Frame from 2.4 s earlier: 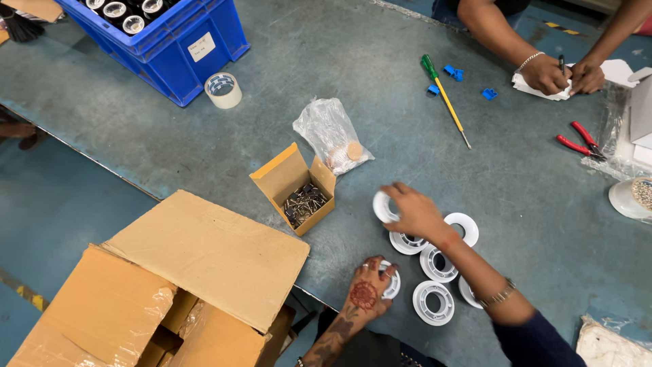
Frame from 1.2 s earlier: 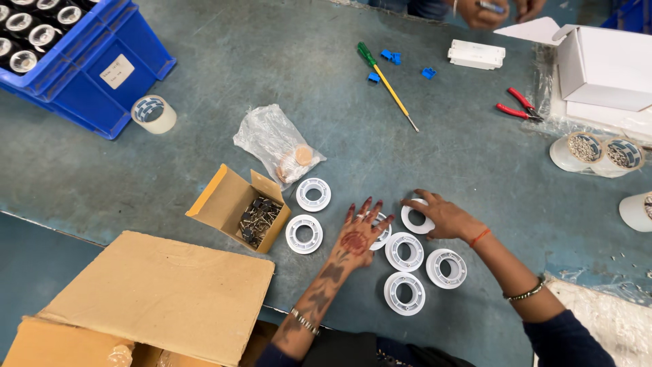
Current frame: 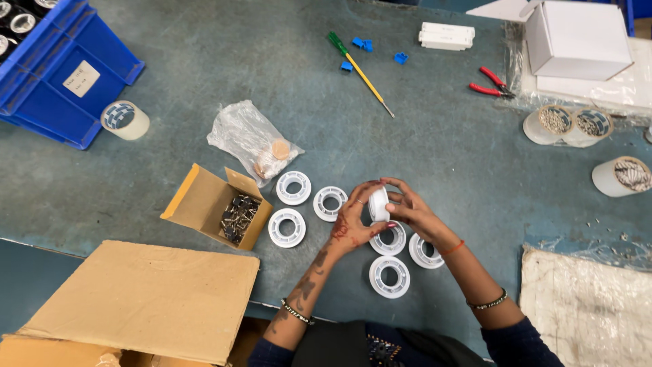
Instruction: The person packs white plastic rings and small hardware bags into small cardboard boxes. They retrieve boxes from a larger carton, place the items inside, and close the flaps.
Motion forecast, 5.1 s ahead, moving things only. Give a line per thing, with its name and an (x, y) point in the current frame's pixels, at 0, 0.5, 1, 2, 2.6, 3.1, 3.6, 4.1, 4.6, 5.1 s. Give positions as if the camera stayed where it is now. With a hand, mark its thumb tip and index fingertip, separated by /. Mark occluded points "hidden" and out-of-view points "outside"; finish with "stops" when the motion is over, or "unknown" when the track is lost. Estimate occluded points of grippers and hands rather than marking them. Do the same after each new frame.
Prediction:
white plastic ring: (388, 239) (386, 236) (385, 236) (349, 236) stops
white plastic ring: (379, 204) (339, 250) (329, 258) (317, 247) stops
white plastic ring: (389, 276) (389, 276) (389, 276) (389, 276) (391, 278) (372, 246) (320, 160) (322, 169) (317, 170) (317, 170)
white plastic ring: (427, 250) (427, 250) (427, 250) (427, 250) (426, 250) (395, 218) (364, 203) (366, 203) (365, 209) (365, 209)
large cardboard carton: (127, 336) (127, 336) (127, 336) (127, 336) (127, 336) (127, 336) (127, 336) (127, 336) (127, 336) outside
left hand: (391, 225)/(383, 184) (352, 268)/(332, 242) (341, 276)/(321, 253) (330, 264)/(308, 250) (391, 302)/(392, 268) (371, 271)/(375, 232) (314, 175)/(330, 141) (314, 181)/(338, 149) (283, 263)/(271, 239) outside
right hand: (389, 207)/(381, 183) (406, 251)/(369, 226) (400, 254)/(363, 231) (352, 262)/(339, 221) (427, 279)/(409, 232) (398, 238)/(387, 203) (366, 224)/(355, 187) (370, 213)/(362, 184) (352, 203)/(346, 180) outside

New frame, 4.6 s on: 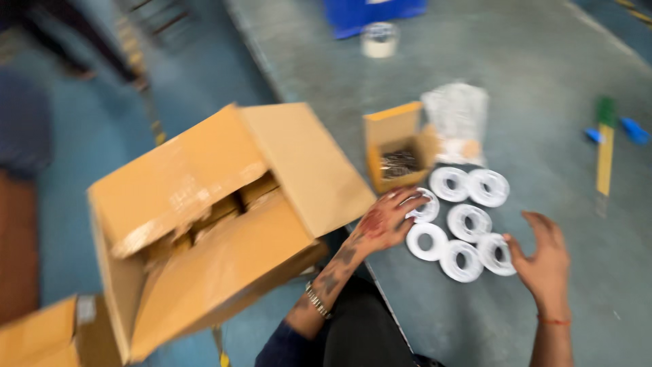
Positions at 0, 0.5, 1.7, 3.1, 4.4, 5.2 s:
large cardboard carton: (219, 219) (197, 233) (210, 257) (212, 228) (247, 217) (247, 217)
small brown cardboard box: hidden hidden hidden (155, 170) (446, 358) outside
left hand: (410, 221)/(424, 197) (198, 241)/(184, 237) (229, 323)/(215, 291) (193, 293)/(208, 284) (404, 350)/(418, 339) (444, 364)/(464, 328)
right hand: (507, 236)/(524, 215) (278, 238)/(271, 231) (320, 338)/(301, 321) (152, 183)/(142, 150) outside/(466, 335) outside

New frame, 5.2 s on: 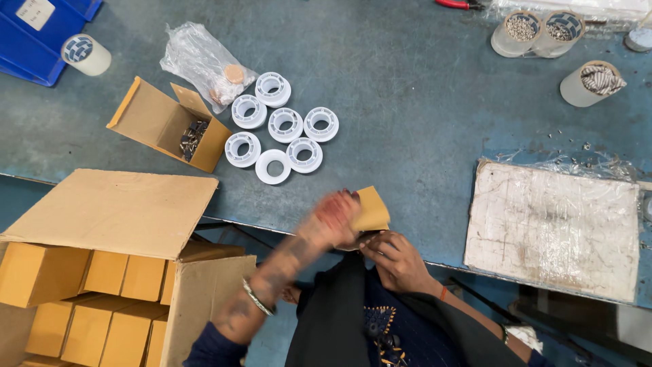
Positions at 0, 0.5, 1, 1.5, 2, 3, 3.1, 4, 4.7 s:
small brown cardboard box: (365, 216) (350, 213) (340, 221) (341, 224) (347, 223) (353, 225) (355, 226) (362, 219) (374, 220)
plastic-wrapped black and white light fixture: hidden (357, 210) (340, 227) (340, 230) (345, 228) (420, 197) (428, 190) (363, 221) (374, 225)
left hand: (355, 228)/(347, 193) (344, 200)/(324, 167) (316, 238)/(301, 203) (313, 229)/(301, 208) (315, 226)/(305, 205) (321, 234)/(318, 213) (321, 236)/(321, 214) (334, 226)/(323, 203) (314, 234)/(299, 209)
right hand: (379, 260)/(362, 247) (374, 237)/(379, 201) (362, 218)/(346, 200) (356, 230)/(341, 207) (364, 237)/(353, 215) (423, 221)/(439, 182) (445, 202)/(429, 191) (385, 242)/(366, 208) (420, 195)/(412, 174)

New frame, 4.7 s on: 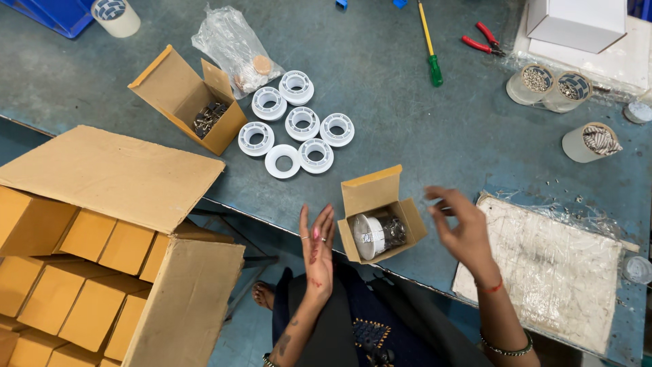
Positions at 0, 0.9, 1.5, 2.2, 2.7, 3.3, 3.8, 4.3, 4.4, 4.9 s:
small brown cardboard box: (379, 229) (382, 229) (377, 233) (370, 229) (375, 235) (377, 241) (381, 243) (397, 243) (404, 245) (409, 254)
plastic-wrapped black and white light fixture: (378, 233) (373, 240) (370, 245) (363, 240) (364, 247) (372, 248) (367, 251) (391, 245) (394, 246) (410, 257)
left hand: (318, 232)/(304, 206) (388, 249)/(351, 206) (360, 235)/(336, 200) (342, 235)/(352, 211) (341, 234)/(341, 203) (343, 236)/(339, 204) (344, 238)/(341, 205) (364, 239)/(360, 205) (366, 239)/(364, 206) (375, 248)/(375, 210)
right hand: (428, 213)/(424, 191) (405, 242)/(418, 196) (396, 237)/(400, 221) (366, 258)/(359, 222) (371, 260)/(365, 240) (419, 247)/(407, 221) (366, 268)/(354, 228) (399, 265)/(395, 238) (401, 266)/(399, 237) (420, 279)/(420, 242)

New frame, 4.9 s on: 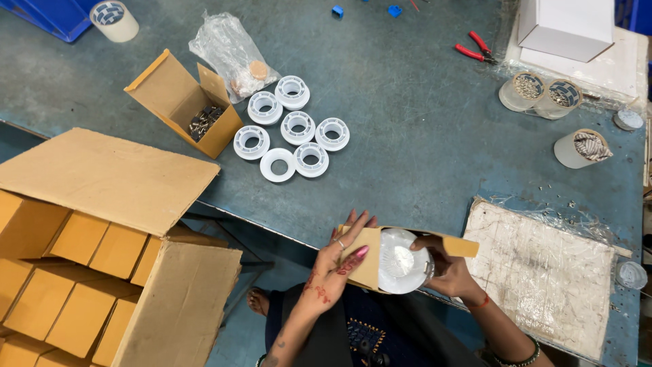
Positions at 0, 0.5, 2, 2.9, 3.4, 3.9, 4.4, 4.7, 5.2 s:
small brown cardboard box: (402, 257) (405, 229) (601, 331) hidden hidden hidden (588, 325) stops
plastic-wrapped black and white light fixture: (403, 261) (386, 237) (596, 330) hidden hidden hidden (597, 326) stops
small brown cardboard box: hidden hidden hidden outside outside outside (340, 226) (348, 225) (340, 225)
left hand: (368, 250)/(368, 213) (387, 267)/(361, 214) (356, 262)/(362, 232) outside outside outside (349, 265)/(372, 217) (350, 239)/(353, 203) (322, 184)/(321, 165)
right hand: (413, 282)/(414, 246) (390, 246)/(396, 226) outside (195, 265)/(184, 248) (218, 272)/(210, 251) (247, 264)/(242, 244) (386, 253)/(380, 238) (372, 267)/(361, 247) (374, 265)/(362, 247)

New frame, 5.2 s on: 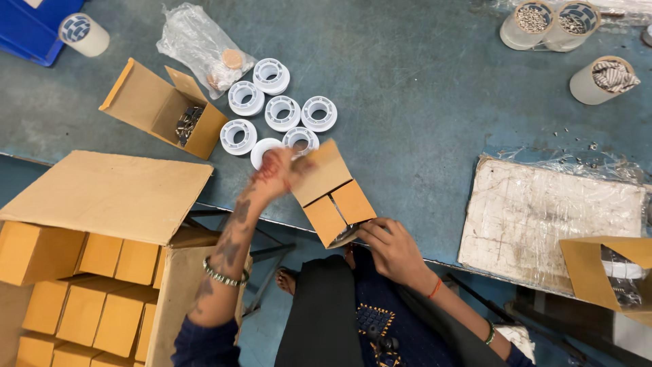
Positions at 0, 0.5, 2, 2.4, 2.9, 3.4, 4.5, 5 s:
small brown cardboard box: (336, 209) (343, 204) (337, 204) (356, 200) (453, 182) stops
small brown cardboard box: (36, 253) (36, 253) (18, 255) outside (339, 207) (356, 200) (343, 198) (348, 192)
left hand: (311, 171)/(308, 151) (346, 215)/(309, 166) (28, 266)/outside (35, 275)/outside (340, 238)/(316, 185) (351, 225)/(337, 187) (321, 210)/(303, 158) (338, 204)/(326, 169)
right hand: (373, 245)/(358, 230) (378, 213)/(385, 178) (329, 250)/(335, 223) (353, 238)/(348, 211) (399, 237)/(384, 219) (390, 243)/(373, 225) (383, 218)/(397, 179) (454, 202)/(463, 186)

